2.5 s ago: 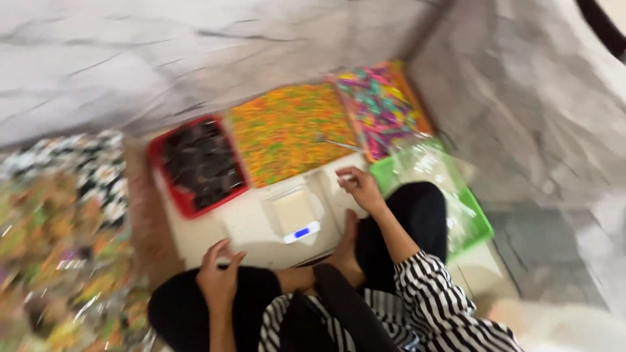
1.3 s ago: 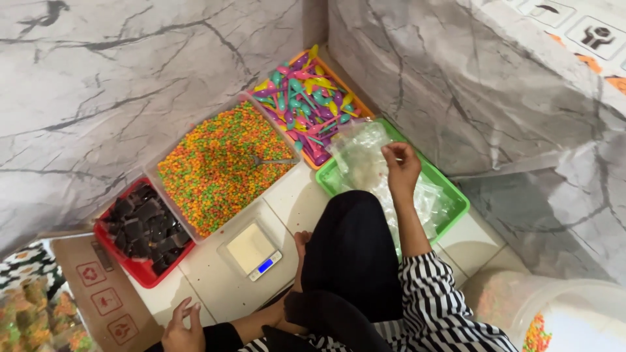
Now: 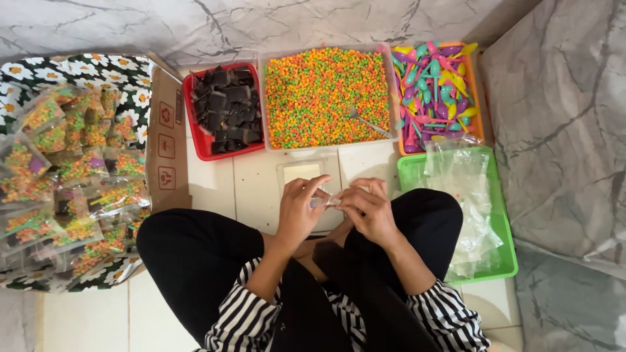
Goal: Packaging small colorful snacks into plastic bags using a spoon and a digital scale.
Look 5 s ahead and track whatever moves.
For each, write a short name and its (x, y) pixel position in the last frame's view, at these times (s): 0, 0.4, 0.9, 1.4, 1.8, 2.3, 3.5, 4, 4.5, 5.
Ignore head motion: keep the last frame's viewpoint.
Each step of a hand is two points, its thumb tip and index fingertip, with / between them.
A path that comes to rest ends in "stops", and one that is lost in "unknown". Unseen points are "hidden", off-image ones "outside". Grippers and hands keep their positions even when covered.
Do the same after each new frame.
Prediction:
clear plastic zip bag: (327, 201) (319, 211) (319, 186) (337, 161) (383, 136) (392, 126) (319, 204) (321, 198) (282, 170) (279, 148)
small pink plastic spoon: hidden hidden hidden (432, 106) (430, 106) (440, 88) hidden hidden hidden hidden
left hand: (333, 204)/(331, 178) (328, 240)/(337, 190) (332, 206)/(325, 174) (358, 176)/(344, 152) (400, 150)/(390, 125) (410, 145)/(398, 114) (330, 215)/(328, 183) (330, 214)/(330, 182) (299, 179)/(283, 154) (297, 157)/(279, 131)
right hand: (336, 204)/(341, 206) (329, 222)/(337, 224) (371, 173)/(369, 170) (441, 110)/(444, 104) (449, 111)/(449, 103) (444, 102)/(449, 100) (318, 191)/(314, 196) (322, 191)/(321, 164) (387, 124)/(389, 121) (388, 117)/(386, 122)

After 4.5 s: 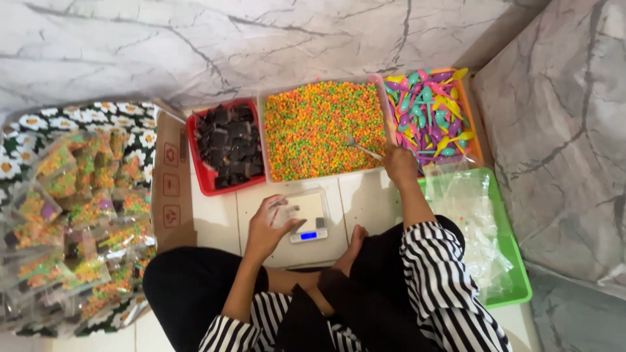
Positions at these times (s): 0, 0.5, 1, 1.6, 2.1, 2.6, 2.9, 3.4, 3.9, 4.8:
clear plastic zip bag: (283, 214) (279, 192) (295, 174) (314, 143) (289, 152) (299, 155) (316, 142) (298, 146) (289, 149) (319, 146)
metal spoon: (365, 150) (365, 144) (347, 143) (345, 133) (371, 144) (350, 138) (344, 135) (375, 132) (377, 136) (333, 145)
left hand: (300, 222)/(284, 197) (297, 200)/(278, 175) (312, 183)/(295, 154) (328, 149)/(303, 122) (305, 145)/(281, 127) (322, 163)/(293, 129) (334, 151)/(308, 118) (307, 138)/(290, 119) (308, 152)/(290, 130) (334, 153)/(317, 118)
right hand: (385, 158)/(387, 154) (385, 150)/(385, 154) (349, 139)/(347, 138) (363, 120)/(361, 115) (379, 129)/(380, 122) (374, 128)/(374, 123) (362, 125)/(365, 118) (387, 124)/(383, 122) (397, 128)/(388, 128) (347, 137)/(345, 127)

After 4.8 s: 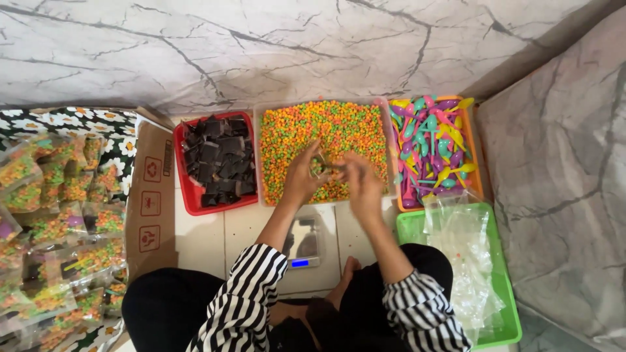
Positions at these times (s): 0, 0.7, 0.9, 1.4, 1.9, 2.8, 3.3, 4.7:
clear plastic zip bag: (319, 168) (303, 188) (292, 207) (292, 256) (309, 243) (301, 247) (301, 247) (286, 207)
metal spoon: (334, 167) (357, 170) (355, 179) (365, 170) stops
left hand: (334, 176)/(319, 138) (306, 188)/(297, 166) (289, 200)/(287, 180) (267, 259)/(266, 235) (211, 262)/(198, 249) (237, 275)/(223, 260) (219, 273)/(220, 265) (231, 217)/(232, 209)
right hand: (351, 163)/(349, 153) (385, 176)/(406, 167) (357, 191)/(382, 165) (324, 248)/(325, 243) (339, 236)/(345, 234) (356, 231)/(361, 220) (356, 230)/(361, 220) (304, 217)/(303, 213)

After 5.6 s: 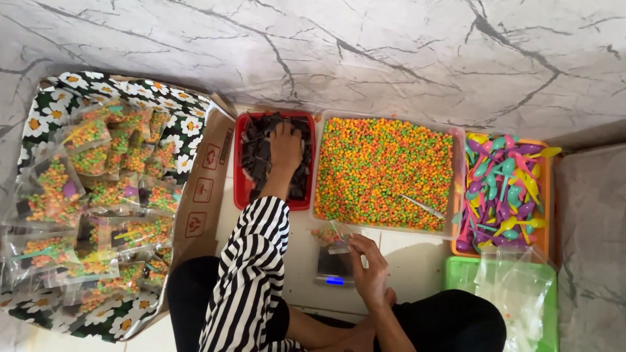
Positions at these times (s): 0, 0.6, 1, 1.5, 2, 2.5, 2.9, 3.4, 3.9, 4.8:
clear plastic zip bag: (333, 236) (333, 250) (333, 297) outside outside outside outside outside outside outside
dark chocolate sachet: hidden (311, 217) (332, 311) outside outside outside outside outside outside hidden
left hand: (296, 145)/(295, 134) (313, 215)/(309, 211) (327, 307)/(323, 300) outside outside outside outside outside outside outside
right hand: (350, 250)/(351, 242) (347, 258)/(346, 253) (346, 316)/(341, 315) outside outside outside outside outside outside outside

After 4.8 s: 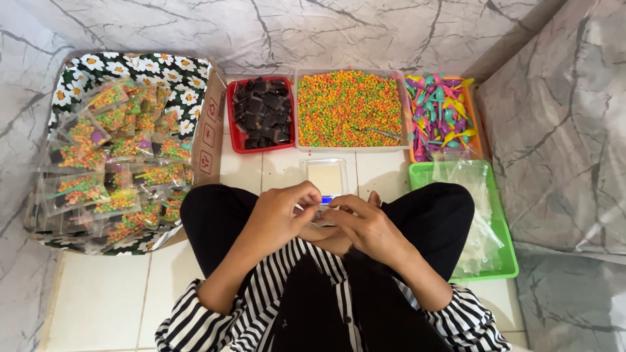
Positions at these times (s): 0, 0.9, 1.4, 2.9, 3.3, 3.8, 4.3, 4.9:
clear plastic zip bag: (324, 214) (332, 238) (330, 229) (95, 168) (107, 151) (145, 88) (175, 86) (175, 86)
left hand: (315, 212)/(317, 205) (334, 225)/(331, 215) (336, 212)/(335, 203) (93, 182)/(84, 182) (89, 156)/(84, 157) (136, 102)/(119, 95) (231, 144)/(224, 134) (220, 150)/(223, 136)
right hand: (337, 219)/(324, 217) (345, 222)/(346, 201) (341, 214)/(346, 197) (333, 173)/(332, 160) (335, 174)/(333, 163) (335, 175)/(332, 164) (337, 162)/(335, 154) (498, 174)/(503, 171)

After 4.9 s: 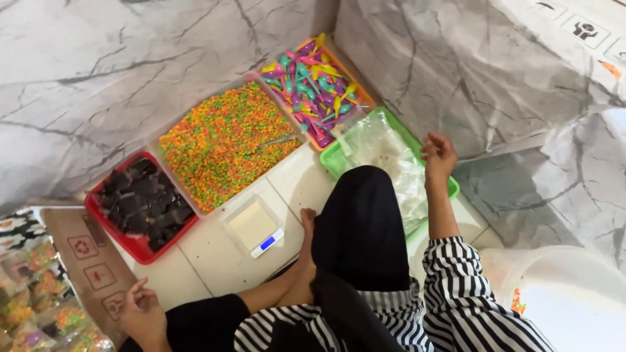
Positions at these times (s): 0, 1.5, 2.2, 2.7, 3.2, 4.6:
clear plastic zip bag: hidden (273, 250) (267, 278) (276, 294) (269, 275) (287, 185)
left hand: (152, 295)/(144, 280) (270, 255)/(254, 241) (277, 274)/(264, 261) (297, 310)/(286, 252) (292, 281)/(274, 243) (304, 188)/(291, 178)
right hand: (428, 141)/(430, 135) (285, 245)/(284, 232) (271, 276)/(274, 280) (283, 296)/(275, 283) (281, 275)/(270, 270) (328, 120)/(321, 120)

